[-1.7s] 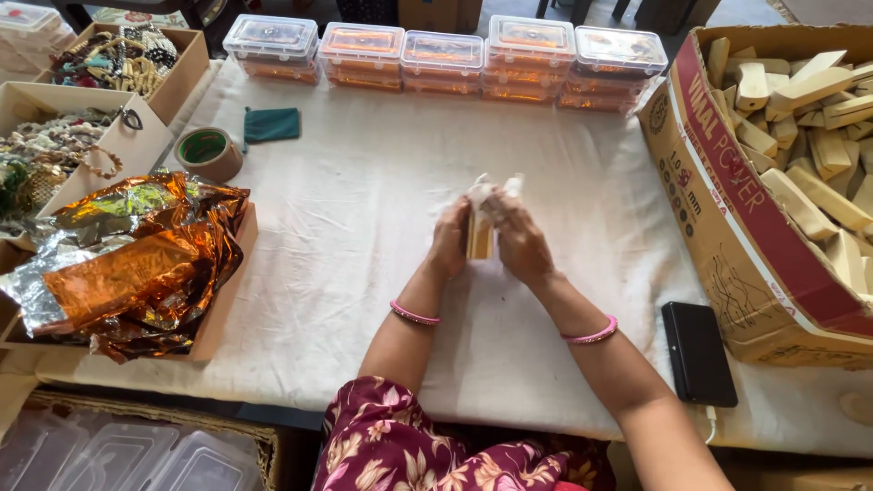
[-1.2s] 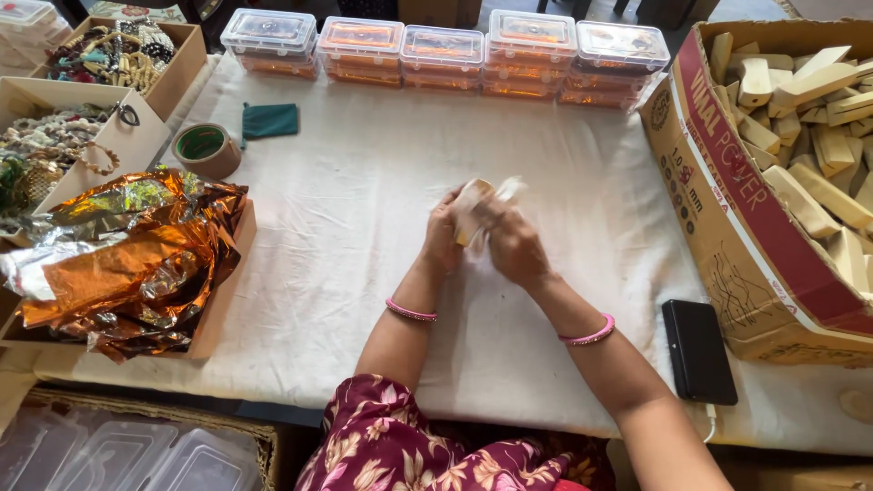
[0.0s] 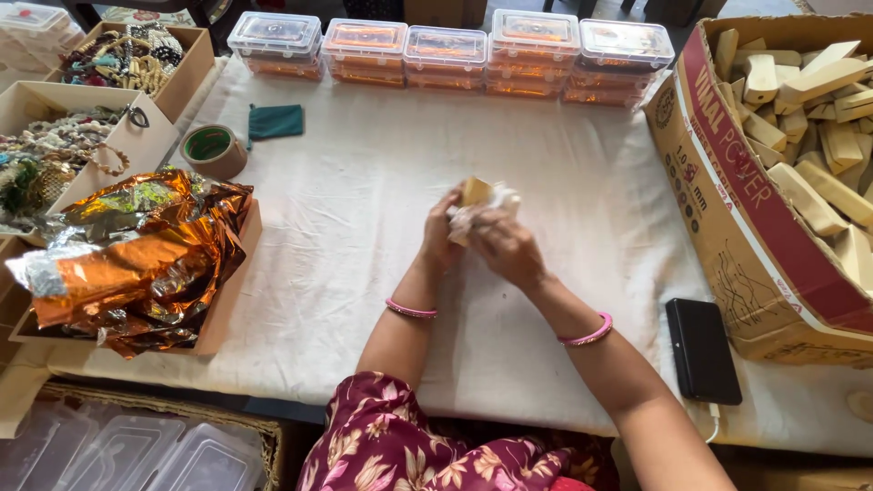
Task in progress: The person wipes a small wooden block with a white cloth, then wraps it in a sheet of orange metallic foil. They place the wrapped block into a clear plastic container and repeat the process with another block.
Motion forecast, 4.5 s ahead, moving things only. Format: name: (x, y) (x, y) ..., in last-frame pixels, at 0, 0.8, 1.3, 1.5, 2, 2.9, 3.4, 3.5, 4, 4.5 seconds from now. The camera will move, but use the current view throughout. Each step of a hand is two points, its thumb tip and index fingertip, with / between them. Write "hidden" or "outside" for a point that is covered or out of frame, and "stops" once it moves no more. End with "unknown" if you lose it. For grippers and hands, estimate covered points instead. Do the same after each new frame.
white cloth: (484, 211) (492, 218) (484, 217) (510, 189) (517, 190) (515, 195) (501, 193) (528, 192) (514, 218) (516, 212)
pair of wooden blocks: (475, 198) (462, 196) (460, 197) (472, 224) (478, 231) (479, 218) (473, 219) (482, 217) (467, 237) (471, 233)
orange metallic foil sheet: (120, 266) (120, 266) (120, 266) (120, 266) (120, 266) (120, 266) (120, 266) (120, 266) (120, 266) (132, 232)
left hand: (455, 194)/(470, 180) (433, 185)/(461, 172) (440, 190)/(458, 172) (465, 195)/(486, 190) (477, 204)/(492, 205) (480, 224)/(472, 169) (478, 218)/(464, 168) (481, 235)/(465, 174) (201, 173)/(173, 170) (110, 211)/(106, 215)
right hand: (468, 240)/(468, 231) (464, 238)/(453, 224) (466, 243)/(452, 238) (491, 216)/(479, 199) (496, 213)/(493, 199) (491, 222)/(491, 209) (481, 222)/(479, 211) (515, 211)/(515, 204) (504, 210)/(501, 209) (500, 214)/(495, 212)

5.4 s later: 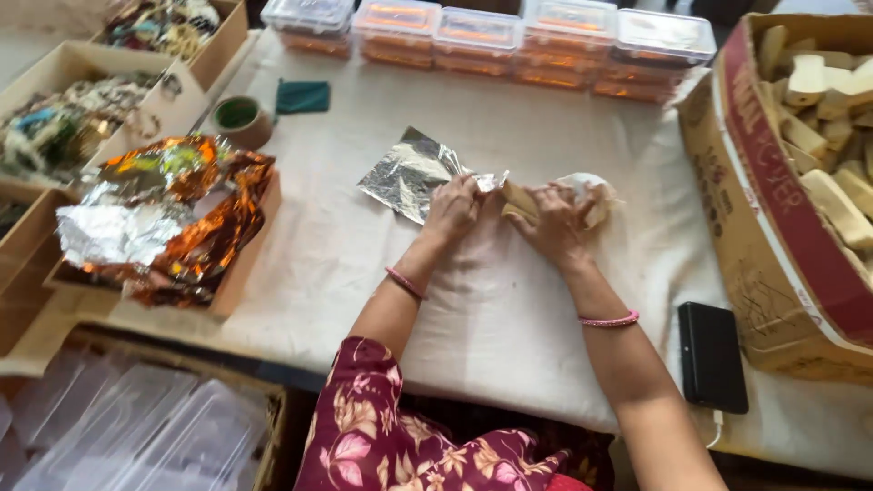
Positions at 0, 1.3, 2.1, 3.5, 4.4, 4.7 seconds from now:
white cloth: (587, 195) (618, 209) stops
pair of wooden blocks: (521, 203) (562, 176) (507, 217) (500, 224) hidden hidden
orange metallic foil sheet: (420, 177) (506, 201) (508, 229) (507, 226) (510, 208) (511, 204)
left hand: (480, 193)/(476, 190) (509, 258)/(499, 211) (494, 232)/(485, 190) (491, 238)/(491, 213) (495, 230)/(493, 221) (499, 224)/(490, 221)
right hand: (512, 210)/(532, 190) (553, 197)/(569, 185) (517, 240)/(512, 205) (513, 276)/(511, 211) (530, 225)/(534, 223) (532, 225)/(536, 222)

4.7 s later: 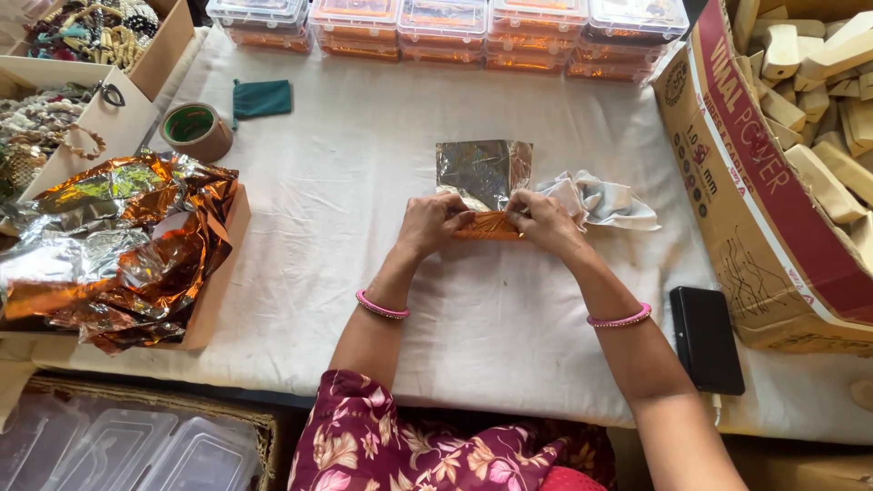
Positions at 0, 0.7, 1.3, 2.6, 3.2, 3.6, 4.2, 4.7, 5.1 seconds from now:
left hand: (474, 215)/(465, 212) (469, 204)/(468, 200) (486, 238)/(484, 214) (482, 196)/(479, 193) (484, 186)/(477, 184) (475, 208)/(472, 194) (482, 223)/(479, 203) (488, 224)/(477, 199) (486, 227)/(485, 197)
right hand: (508, 213)/(511, 209) (494, 230)/(494, 203) (556, 187)/(578, 157) (495, 207)/(499, 185) (493, 218)/(491, 189) (493, 218)/(488, 196) (519, 171)/(540, 155) (524, 183)/(527, 179) (504, 196)/(499, 176)

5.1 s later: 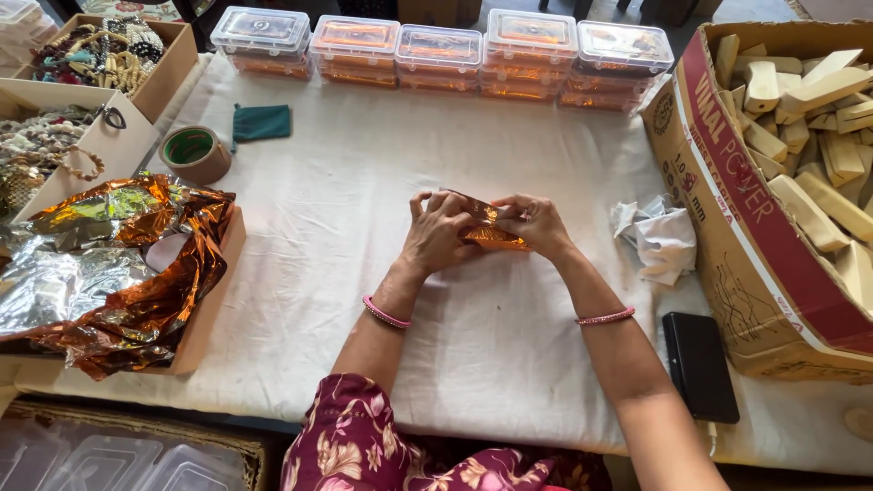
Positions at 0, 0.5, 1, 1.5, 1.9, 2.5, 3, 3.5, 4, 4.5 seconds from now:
orange metallic foil sheet: (488, 225) (478, 224) (477, 227) (476, 225) (479, 228) (470, 222) stops
left hand: (480, 252)/(478, 223) (483, 245)/(470, 201) (475, 235)/(471, 224) (472, 226)/(468, 218) (473, 234)/(469, 212) (472, 229)/(463, 200) (470, 230)/(468, 214) (459, 219)/(467, 216) (465, 224)/(464, 221) (470, 230)/(465, 221)
right hand: (497, 222)/(492, 202) (486, 241)/(487, 214) (486, 237)/(482, 219) (494, 230)/(486, 219) (493, 224)/(508, 224) (489, 227)/(488, 212) (488, 229)/(489, 215) (490, 228)/(484, 216) (493, 224)/(490, 224) (479, 235)/(478, 209)

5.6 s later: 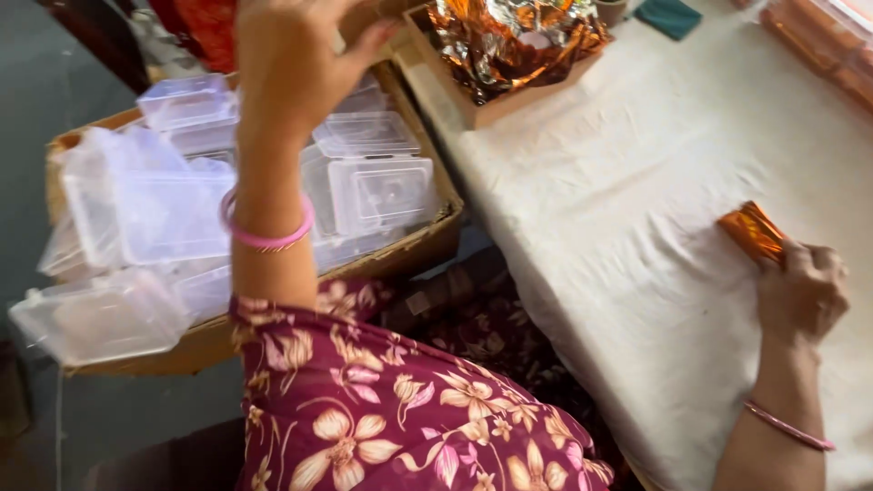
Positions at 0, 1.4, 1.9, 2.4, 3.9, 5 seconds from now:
orange metallic foil sheet: (757, 235) (779, 234) (736, 238) (669, 251) (797, 192) (797, 192)
clear plastic container: hidden (666, 210) (703, 251) (703, 251) (754, 218) (820, 178)
left hand: (387, 28)/outside (724, 276)/(733, 240) (653, 216)/(666, 195) (657, 216)/(665, 208) (663, 208)/(663, 186) (682, 211)/(679, 215)
right hand: (773, 271)/(785, 256) (780, 247)/(821, 246) (756, 249)/(790, 248) (688, 257)/(706, 236) (699, 258)/(713, 261) outside

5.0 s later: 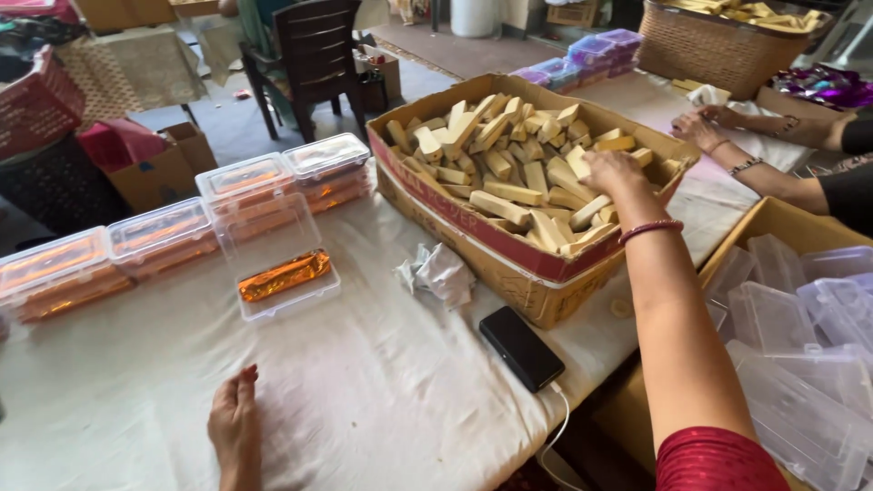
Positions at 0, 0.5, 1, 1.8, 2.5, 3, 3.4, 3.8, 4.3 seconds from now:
white cloth: (438, 274) (438, 274) (438, 274) (438, 274) (438, 274) (235, 386) (241, 373) (251, 378) (276, 338)
small wooden block: hidden (577, 172) (561, 171) (399, 181) (226, 346) (256, 326) (272, 371) (269, 368) (265, 363)
small wooden block: hidden hidden hidden (419, 187) (338, 342) hidden hidden hidden hidden
left hand: (242, 375)/(249, 370) (240, 386)/(241, 383) (241, 380)/(241, 378) (272, 329)/(275, 316) (225, 358)/(228, 333) (246, 354)/(256, 333) (229, 361)/(276, 341) (215, 367)/(270, 332) (204, 375)/(261, 335)
right hand: (578, 182)/(586, 160) (586, 160)/(600, 144) (587, 171)/(554, 149) (406, 194)/(414, 161) (366, 288)/(377, 255) (268, 390)/(250, 381) (269, 388)/(250, 381) (270, 389)/(253, 382) (291, 356)/(280, 344)

